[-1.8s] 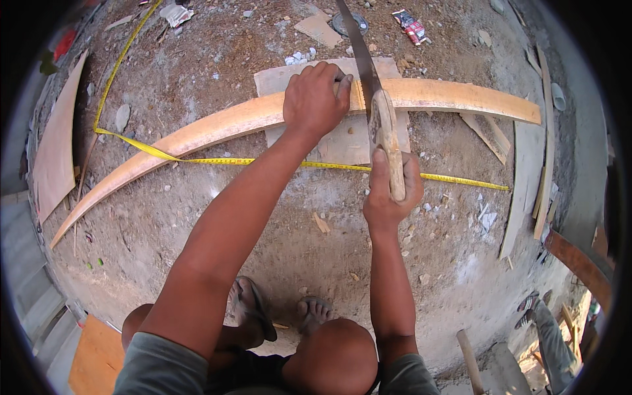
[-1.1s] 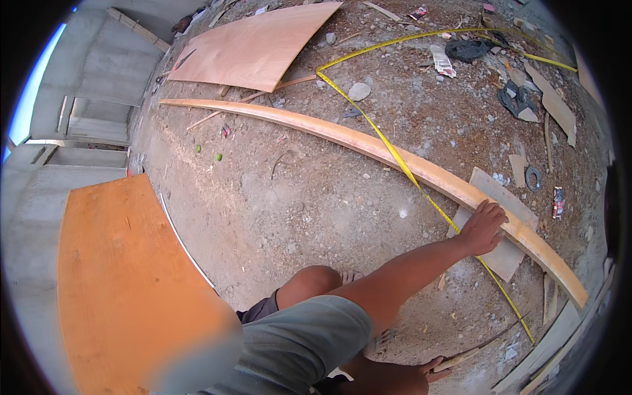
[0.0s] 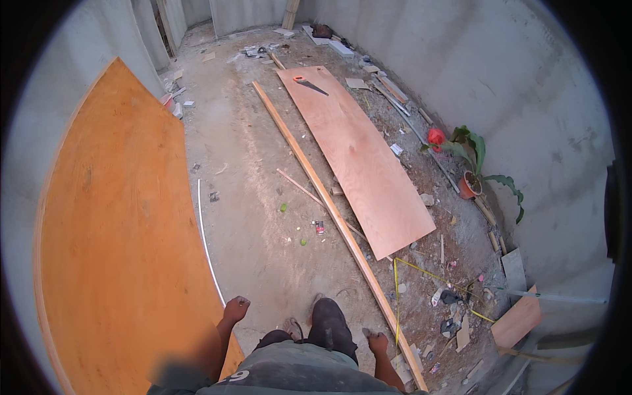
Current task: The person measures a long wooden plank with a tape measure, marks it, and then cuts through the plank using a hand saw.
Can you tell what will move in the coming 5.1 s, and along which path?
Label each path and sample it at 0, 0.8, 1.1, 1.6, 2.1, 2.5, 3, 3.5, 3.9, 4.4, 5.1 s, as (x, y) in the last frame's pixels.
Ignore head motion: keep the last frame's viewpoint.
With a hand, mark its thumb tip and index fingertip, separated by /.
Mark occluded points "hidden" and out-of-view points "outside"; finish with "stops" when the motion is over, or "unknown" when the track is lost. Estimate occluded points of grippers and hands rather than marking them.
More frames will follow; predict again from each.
hand saw with wooden handle: (367, 334) (273, 98) (267, 85) (250, 75) (264, 82) (258, 72) (266, 75) (273, 79) (306, 118) (348, 178) (407, 263)
hand saw with orange handle: (310, 85) (310, 85) (310, 85) (310, 85) (311, 85) (311, 80) (301, 82) (219, 128) (241, 164) (338, 247) outside
left hand: (253, 302)/(250, 302) (278, 96)/(280, 103) (264, 82)/(263, 89) (252, 73)/(251, 76) (260, 73)/(259, 77) (257, 68)/(255, 71) (251, 71)/(250, 73) (274, 81)/(276, 82) (309, 114)/(310, 114) (345, 177)/(345, 174) (414, 282)/(417, 273)
right hand: (371, 335)/(377, 337) (274, 102)/(276, 101) (281, 79)/(282, 81) (300, 87)/(303, 88) (296, 83)/(305, 82) (297, 80)/(299, 81) (294, 79)/(297, 84) (221, 129)/(216, 136) (240, 167)/(238, 172) (277, 223)/(271, 216) (343, 375)/(336, 366)

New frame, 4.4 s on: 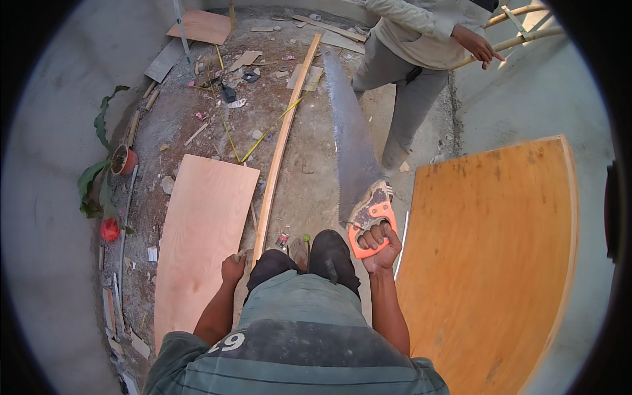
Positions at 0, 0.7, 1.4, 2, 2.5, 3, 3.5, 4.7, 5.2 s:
hand saw with wooden handle: (241, 255) (253, 149) (269, 78) (267, 87) (279, 85) stops
hand saw with orange handle: (355, 163) (376, 59) (344, 18) (318, 57) (307, 70) (317, 68) (323, 68) (327, 77) (300, 73)
left hand: (244, 257)/(239, 262) (264, 121)/(253, 127) (290, 71)/(279, 72) (282, 82)/(274, 83) (303, 65)/(302, 67) (304, 72)/(303, 75) (293, 75)/(290, 76) (295, 76)/(294, 79) (296, 75)/(295, 79)
right hand: (387, 225)/(386, 237) (401, 91)/(400, 100) (377, 18)/(380, 23) (341, 49)/(344, 51) (332, 65)/(331, 67) (343, 68)/(343, 70) (345, 71)/(342, 70) (343, 76)/(342, 75) (317, 72)/(318, 72)

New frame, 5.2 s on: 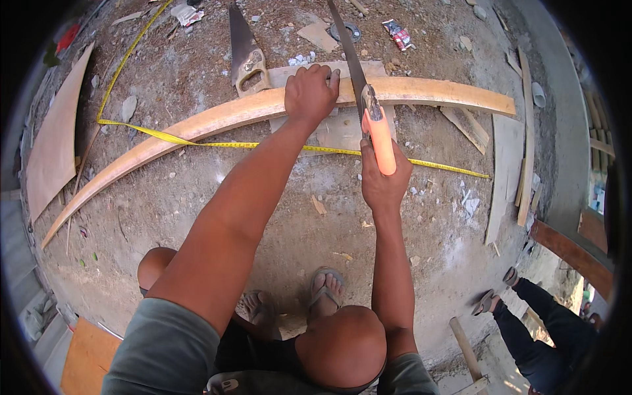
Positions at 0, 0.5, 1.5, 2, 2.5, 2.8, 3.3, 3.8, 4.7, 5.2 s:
hand saw with orange handle: (360, 84) (367, 94) (366, 112) (365, 126) (367, 141) (365, 171) (369, 182) (368, 172) (364, 104) (362, 93)
right hand: (365, 153)/(369, 152) (371, 166)/(375, 168) (371, 185)/(373, 178) (366, 198)/(370, 196) (369, 211)/(371, 199) (365, 249)/(369, 232) (366, 253)/(371, 242) (365, 245)/(369, 230) (364, 172)/(367, 171) (364, 165)/(369, 165)

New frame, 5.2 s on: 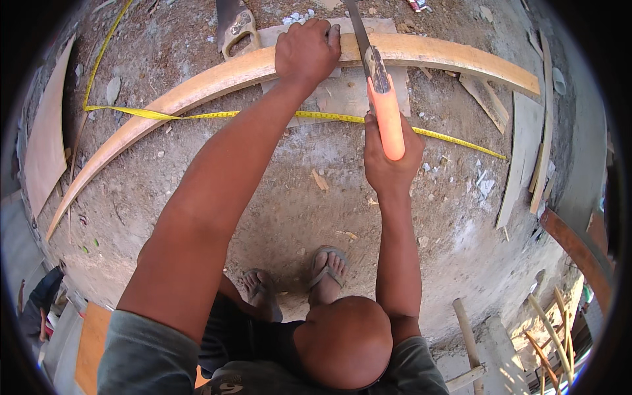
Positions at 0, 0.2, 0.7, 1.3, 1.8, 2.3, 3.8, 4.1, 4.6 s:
hand saw with wooden handle: (234, 16) (234, 16) (234, 16) (234, 16) (234, 16) (234, 16) (392, 66) (399, 149) (365, 108)
hand saw with orange handle: (367, 51) (373, 147) (373, 135) (389, 154) (391, 152) (434, 52) outside stops
left hand: (338, 29)/(326, 31) (329, 31)/(316, 34) (332, 32)/(320, 36) (331, 33)/(320, 37) (330, 32)/(318, 36) (333, 30)/(321, 35) (335, 32)/(324, 38) (332, 33)/(322, 39) (327, 35)/(317, 40)
right hand: (369, 136)/(375, 136) (368, 233)/(373, 224) (373, 218)/(378, 206) (383, 236)/(391, 219) (386, 238)/(392, 217) (419, 115)/(427, 109) (408, 140)/(423, 113) (401, 229)/(418, 204) (377, 178)/(389, 148)

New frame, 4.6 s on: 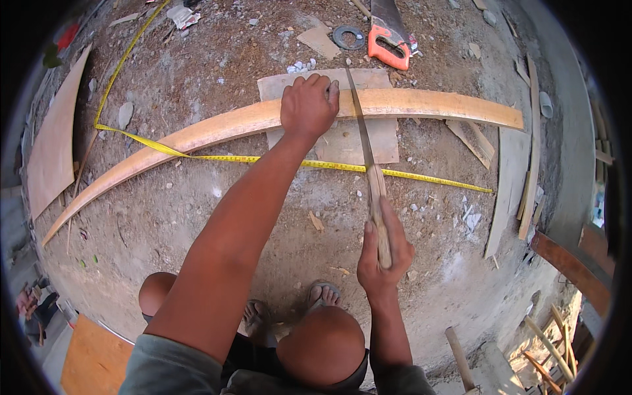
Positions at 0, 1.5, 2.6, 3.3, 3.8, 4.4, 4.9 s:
hand saw with wooden handle: (370, 166) (371, 158) (389, 208) (374, 99) (373, 100) (371, 119) (370, 121)
right hand: (378, 224)/(390, 198) (379, 217)/(392, 193) (386, 260)/(401, 240) (384, 161)/(396, 136) (379, 154)/(393, 130) (376, 172)/(390, 153) (375, 173)/(388, 155)

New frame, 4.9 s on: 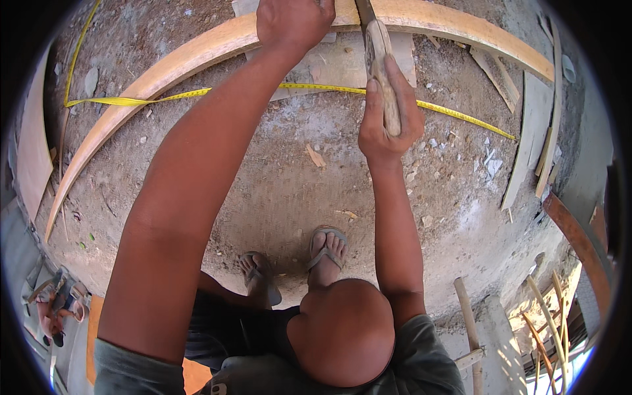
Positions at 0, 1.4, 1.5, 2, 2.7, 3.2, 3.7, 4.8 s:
hand saw with wooden handle: (370, 22) outside (372, 23) (375, 46) (379, 94) (382, 72) (383, 47) outside
right hand: (377, 94)/(395, 71) (382, 67)/(395, 39) (383, 101)/(399, 72) (385, 119)/(398, 92) (407, 170)/(411, 134) (409, 139)/(407, 104) (405, 110)/(411, 79) (387, 72)/(393, 43)

